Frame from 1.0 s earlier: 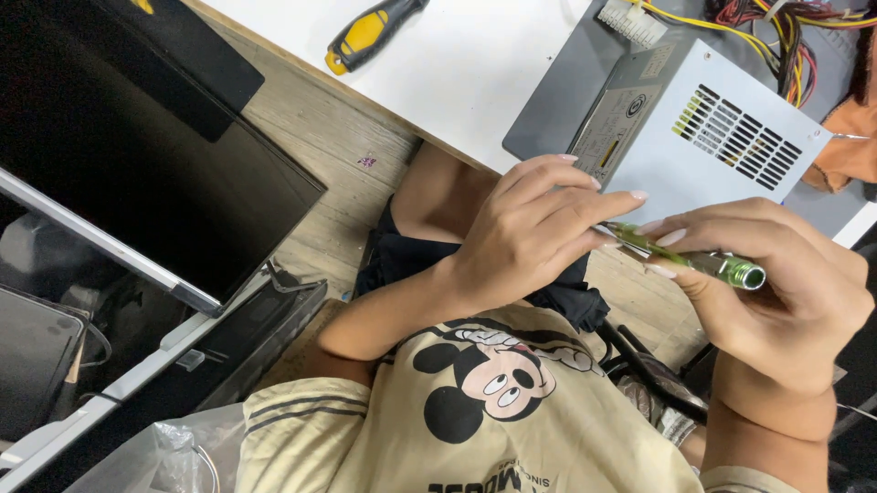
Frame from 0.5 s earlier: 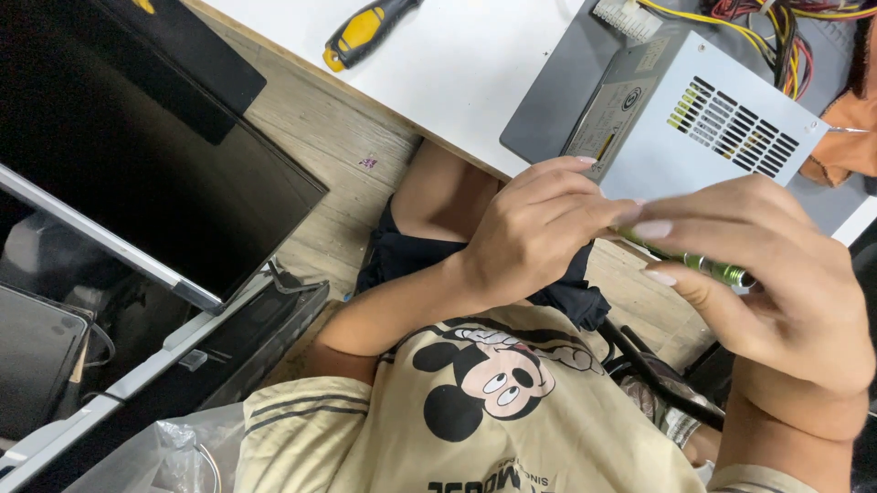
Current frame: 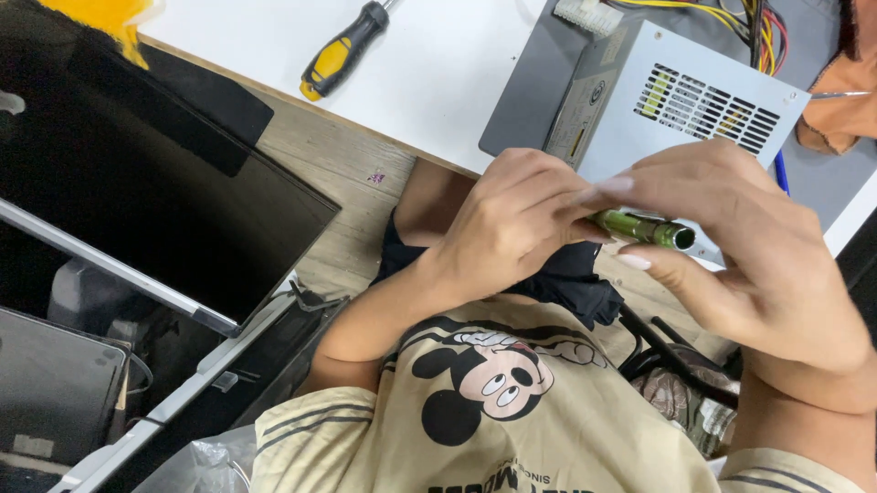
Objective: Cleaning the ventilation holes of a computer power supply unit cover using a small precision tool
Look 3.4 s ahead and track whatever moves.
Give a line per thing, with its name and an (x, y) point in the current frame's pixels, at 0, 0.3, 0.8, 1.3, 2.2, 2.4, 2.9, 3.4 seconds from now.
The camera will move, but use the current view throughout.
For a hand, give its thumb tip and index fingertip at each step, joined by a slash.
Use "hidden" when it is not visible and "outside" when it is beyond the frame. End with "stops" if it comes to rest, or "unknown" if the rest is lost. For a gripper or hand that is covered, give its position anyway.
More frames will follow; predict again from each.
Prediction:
green metal precision screwdriver: (636, 227) (624, 238) (639, 240) (631, 243) (619, 249) (618, 244) (615, 232) (612, 220)
left hand: (595, 215)/(588, 201) (608, 246)/(615, 209) (591, 217)/(623, 207) (595, 213)/(607, 217) (599, 225)/(602, 216) (589, 210)/(581, 215) (580, 207)/(583, 206) (603, 217)/(609, 208)
right hand: (619, 255)/(628, 193) (605, 259)/(630, 224) (650, 257)/(644, 235) (668, 292)/(620, 254) (593, 293)/(652, 224) (658, 271)/(629, 226) (652, 271)/(622, 231) (637, 286)/(650, 251)

